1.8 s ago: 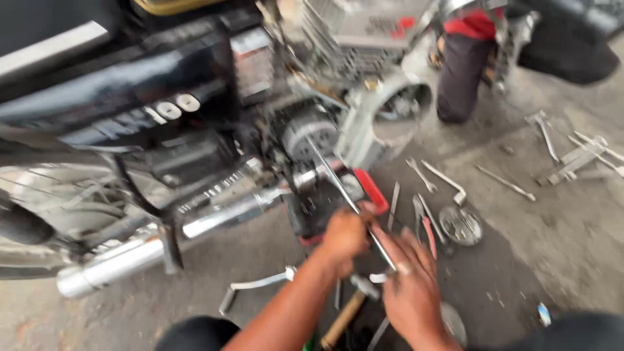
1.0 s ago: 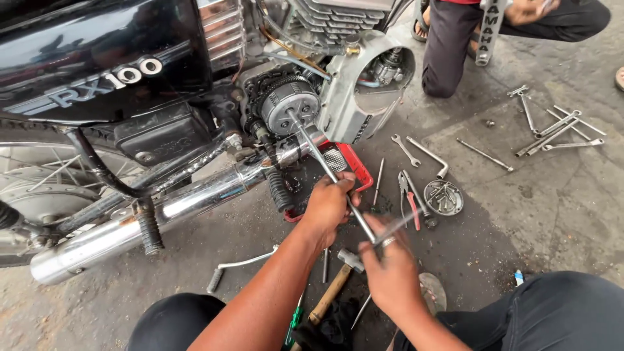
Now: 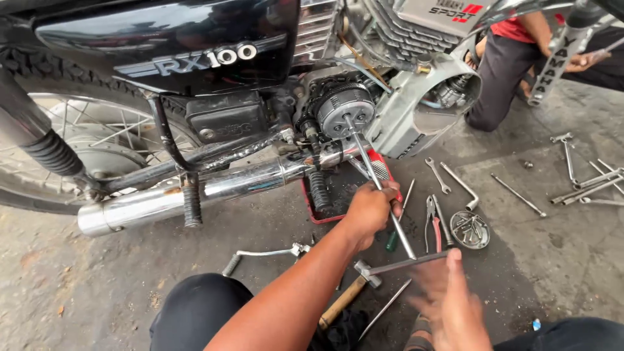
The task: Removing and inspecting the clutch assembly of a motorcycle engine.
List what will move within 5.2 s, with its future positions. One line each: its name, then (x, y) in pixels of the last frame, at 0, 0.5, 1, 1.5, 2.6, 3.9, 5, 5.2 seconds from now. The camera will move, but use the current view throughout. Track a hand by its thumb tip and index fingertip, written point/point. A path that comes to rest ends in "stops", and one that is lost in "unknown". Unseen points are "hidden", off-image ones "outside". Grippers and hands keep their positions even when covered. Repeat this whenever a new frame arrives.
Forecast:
long steel T-handle socket wrench: (380, 190) (381, 189) (382, 190) (385, 186) (381, 185) (386, 203) (384, 197) (383, 198)
left hand: (393, 188)/(397, 187) (394, 186)/(398, 185) (401, 191)/(403, 192) (399, 191)/(403, 190) (389, 176)/(391, 181) (388, 181)/(391, 185) (396, 183)/(371, 170) (399, 189)/(367, 174)
right hand: (437, 257)/(432, 251) (415, 262)/(413, 243) (412, 260)/(411, 232) (396, 292)/(387, 264) (399, 292)/(400, 261) (414, 268)/(414, 247) (408, 237)/(392, 238) (401, 239)/(388, 242)

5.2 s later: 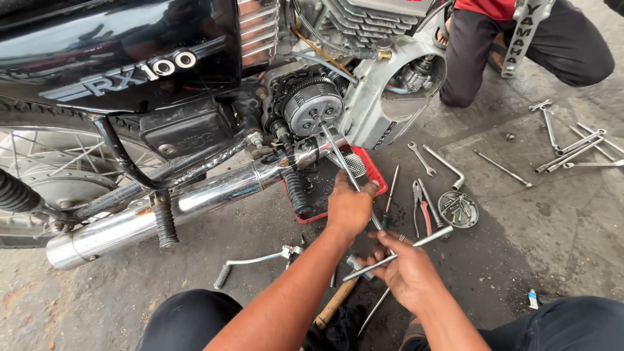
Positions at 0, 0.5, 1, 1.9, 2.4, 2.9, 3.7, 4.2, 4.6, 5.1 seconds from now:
long steel T-handle socket wrench: (360, 192) (360, 195) (373, 182) (365, 191) (364, 195) (367, 190) (373, 193) (375, 195) stops
left hand: (373, 182)/(342, 170) (494, 254)/(454, 223) (427, 224)/(405, 212) (381, 195)/(386, 200) (378, 195)/(382, 202) (380, 194)/(384, 196) stops
right hand: (383, 232)/(370, 236) (370, 233)/(364, 235) (406, 242)/(402, 219) (396, 253)/(416, 223) (383, 254)/(387, 218) (388, 244)/(393, 214) (405, 239)/(388, 232) (396, 248)/(398, 227) (398, 253)/(391, 237) (396, 257)/(398, 230)

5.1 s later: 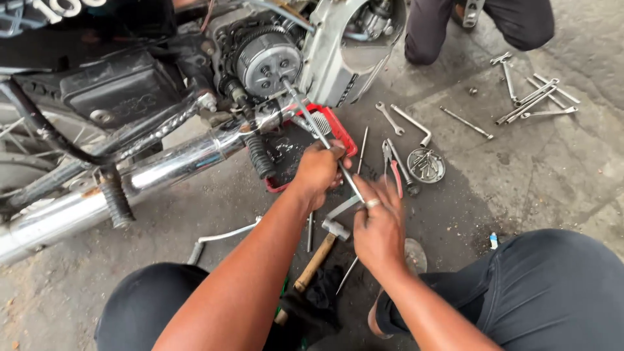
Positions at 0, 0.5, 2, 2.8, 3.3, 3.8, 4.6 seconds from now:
long steel T-handle socket wrench: (332, 152) (332, 141) (332, 149) (324, 154) (314, 153) stops
left hand: (341, 144)/(345, 146) (348, 147)/(349, 147) (336, 140)/(340, 137) (323, 136)/(329, 134) (314, 139)/(318, 136) (317, 138)/(317, 135) (426, 212)/(382, 202)
right hand: (359, 209)/(360, 182) (369, 199)/(369, 185) (360, 251)/(342, 217) (356, 226)/(363, 208) (344, 207)/(331, 208) (348, 200)/(333, 206) (338, 200)/(326, 209)

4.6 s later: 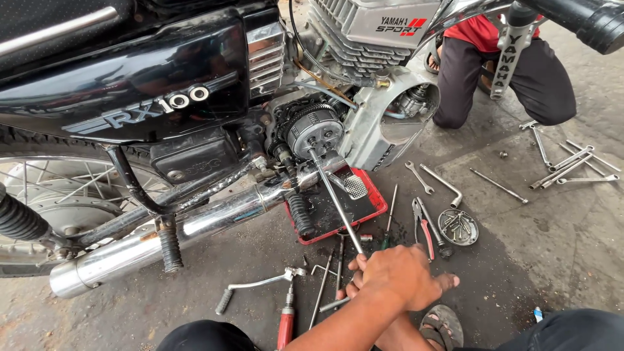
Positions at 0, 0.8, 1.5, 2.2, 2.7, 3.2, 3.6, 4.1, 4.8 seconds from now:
left hand: (456, 283)/(411, 268) (366, 218)/(368, 218) (365, 212)/(369, 214) (354, 210)/(357, 208) (357, 201)/(360, 203) (352, 199)/(355, 202) (349, 189)/(352, 193) (343, 187)/(346, 192) (342, 187)/(346, 189)
right hand: (366, 261)/(354, 270) (408, 262)/(409, 232) (413, 292)/(393, 264) (403, 301)/(398, 255) (399, 292)/(399, 267) (412, 312)/(408, 288) (396, 300)/(388, 279) (382, 322)/(366, 285) (409, 289)/(408, 268)

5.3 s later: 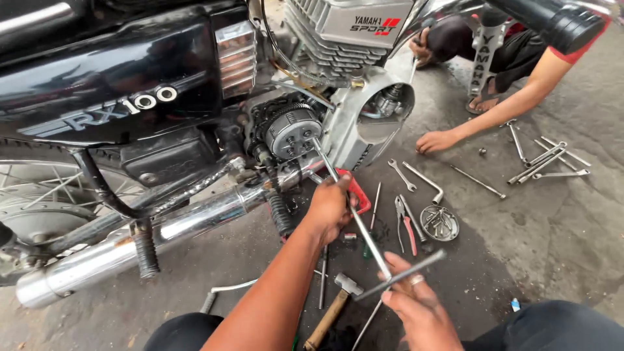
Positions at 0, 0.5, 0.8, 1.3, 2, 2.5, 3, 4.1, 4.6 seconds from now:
long steel T-handle socket wrench: (353, 210) (356, 205) (347, 199) (350, 195) (356, 205) (353, 204) (354, 207) (355, 213) (354, 214)
left hand: (346, 176)/(351, 182) (348, 171)/(352, 174) (467, 241)/(429, 212) (416, 228)/(405, 229) (369, 213)/(376, 214) (373, 207)/(375, 211) (363, 202)/(366, 207) stops
right hand: (391, 289)/(393, 259) (385, 248)/(375, 239) (374, 249)/(375, 246) (393, 262)/(390, 240) (406, 279)/(408, 244) (375, 299)/(364, 275) (402, 287)/(393, 266) (402, 266)/(362, 305) (378, 270)/(362, 274)

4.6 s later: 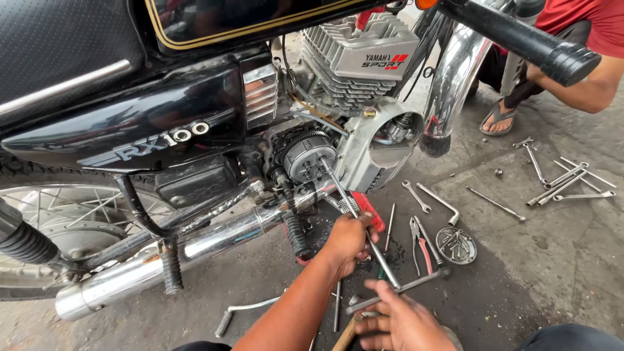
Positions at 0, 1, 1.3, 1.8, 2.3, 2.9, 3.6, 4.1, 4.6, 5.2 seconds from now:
left hand: (373, 213)/(374, 220) (383, 235)/(384, 232) (380, 234)/(382, 232) (383, 235)/(383, 232) (378, 228)/(380, 228) (374, 223)/(377, 221) (368, 217)/(371, 218) (366, 216)/(369, 216) (361, 204)/(364, 206) (351, 195)/(355, 195)
right hand: (385, 280)/(370, 284) (403, 280)/(407, 267) (425, 270)/(429, 260) (402, 281)/(417, 260) (377, 324)/(374, 290) (428, 307)/(445, 275) (378, 343)/(377, 303) unknown

